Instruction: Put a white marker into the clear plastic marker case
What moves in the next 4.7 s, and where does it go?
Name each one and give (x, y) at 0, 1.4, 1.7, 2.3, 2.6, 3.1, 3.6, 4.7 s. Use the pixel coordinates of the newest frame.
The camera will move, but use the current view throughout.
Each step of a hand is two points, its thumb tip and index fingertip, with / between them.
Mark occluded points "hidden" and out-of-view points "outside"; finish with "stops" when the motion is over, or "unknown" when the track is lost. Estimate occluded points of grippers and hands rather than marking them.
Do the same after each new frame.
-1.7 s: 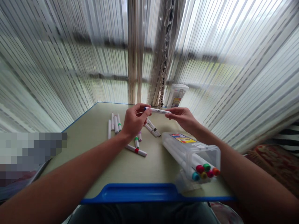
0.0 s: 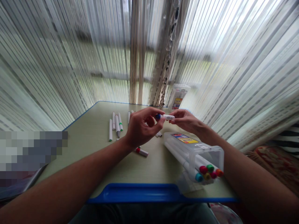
white marker with blue end: (166, 117) (162, 113) (165, 114) (162, 114) (162, 114) (161, 112) (161, 111) (163, 110)
left hand: (163, 121)/(164, 115) (155, 117)/(153, 116) (159, 122)/(158, 120) (154, 119)/(154, 118) (154, 118)/(153, 117) (157, 116)/(153, 114) (154, 113)/(154, 113) (157, 114)/(156, 110)
right hand: (172, 123)/(170, 116) (171, 117)/(170, 110) (173, 113)/(172, 108) (172, 119)/(168, 110) (171, 117)/(168, 109) (173, 108)/(172, 110) (172, 112)/(170, 109) (173, 112)/(171, 109)

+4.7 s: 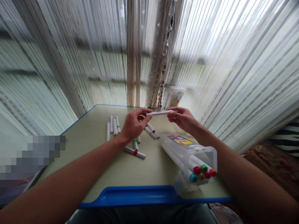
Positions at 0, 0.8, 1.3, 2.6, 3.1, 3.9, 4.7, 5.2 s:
white marker with blue end: (160, 113) (202, 137) (277, 181) (214, 167) (203, 160) (189, 155) stops
clear plastic marker case with colored markers: (190, 159) (190, 159) (190, 159) (190, 159) (190, 159) (190, 159) (180, 157) (183, 158)
left hand: (153, 117)/(152, 113) (150, 116)/(154, 116) (152, 116)/(153, 116) (156, 121)/(156, 121) (157, 124)/(157, 124) (156, 126)/(157, 126) (156, 127)/(157, 126) (151, 119)/(152, 117)

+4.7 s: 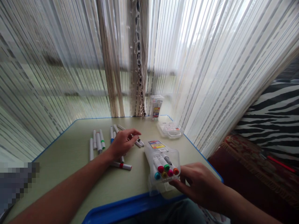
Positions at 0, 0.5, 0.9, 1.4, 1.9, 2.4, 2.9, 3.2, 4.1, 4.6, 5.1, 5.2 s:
white marker with gray tip: (99, 142) (99, 142) (99, 142) (99, 142) (99, 142) (99, 142) (99, 142) (99, 142) (99, 142) (99, 142) (99, 142) (100, 148)
left hand: (140, 137)/(141, 136) (134, 130)/(135, 128) (121, 123)/(122, 122) (107, 121)/(111, 116) (108, 125)/(108, 124) (115, 134)/(110, 131) (112, 133)/(112, 133) (107, 132)/(110, 129) (95, 134)/(97, 132) (100, 134)/(98, 133) (102, 137)/(100, 136) (103, 136)/(100, 136)
right hand: (173, 182)/(176, 184) (167, 123)/(171, 134) (147, 126)/(148, 130) (149, 129)/(148, 132) stops

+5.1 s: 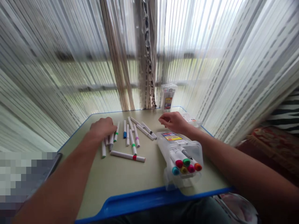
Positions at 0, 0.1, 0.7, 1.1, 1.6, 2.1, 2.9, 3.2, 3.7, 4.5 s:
white marker with gray tip: (112, 140) (112, 139) (143, 108) (150, 110) (146, 114) (144, 116) (146, 115) (145, 115) (146, 113) (145, 117)
left hand: (114, 129)/(112, 129) (115, 129)/(112, 129) (126, 104)/(125, 105) (140, 110)/(136, 114) (143, 115)/(139, 115) (145, 118)/(143, 115) (140, 116)/(146, 115) (138, 114)/(144, 113) (140, 113)/(144, 112) (147, 118)/(145, 118)
right hand: (161, 121)/(160, 124) (161, 121)/(160, 124) (161, 115)/(161, 120) (172, 100)/(163, 107) (160, 114)/(160, 114) (159, 116)/(159, 114) (162, 113)/(159, 112) (163, 114)/(160, 112) (165, 112)/(161, 110) (163, 114)/(160, 113)

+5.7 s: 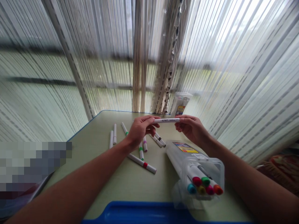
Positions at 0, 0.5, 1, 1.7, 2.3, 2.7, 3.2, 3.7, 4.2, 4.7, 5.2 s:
left hand: (156, 119)/(161, 119) (157, 119)/(160, 118) (164, 126)/(161, 124) (155, 119)/(160, 119) (153, 115)/(158, 118) (160, 119)/(158, 120) (163, 125)/(158, 125) (161, 122)/(159, 124) (163, 127)/(160, 124) (161, 123)/(160, 124) (162, 126)/(163, 123)
right hand: (179, 120)/(176, 118) (180, 120)/(176, 118) (174, 124)/(172, 122) (178, 118)/(173, 118) (180, 116)/(174, 116) (178, 119)/(175, 117) (175, 123)/(174, 122) (176, 120)/(174, 122) (176, 120)/(174, 121) (177, 120)/(174, 121) (178, 118)/(176, 120)

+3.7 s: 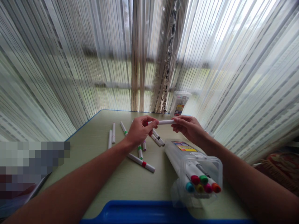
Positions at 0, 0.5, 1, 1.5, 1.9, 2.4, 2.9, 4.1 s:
white marker with gray tip: (163, 123) (162, 123) (164, 122) (165, 121) (165, 122) (164, 124) (165, 126) (168, 133)
left hand: (160, 121)/(158, 123) (162, 126)/(159, 123) (160, 122)/(159, 123) (160, 125)/(162, 122) (158, 125)/(163, 122) (163, 126)/(161, 125) (163, 127)/(162, 127) (165, 135)/(165, 136)
right hand: (175, 119)/(173, 121) (175, 119)/(173, 120) (175, 119)/(173, 120) (177, 117)/(175, 119) (177, 117)/(175, 119) (175, 120)/(173, 122) (174, 120)/(171, 124) (170, 123)/(169, 126)

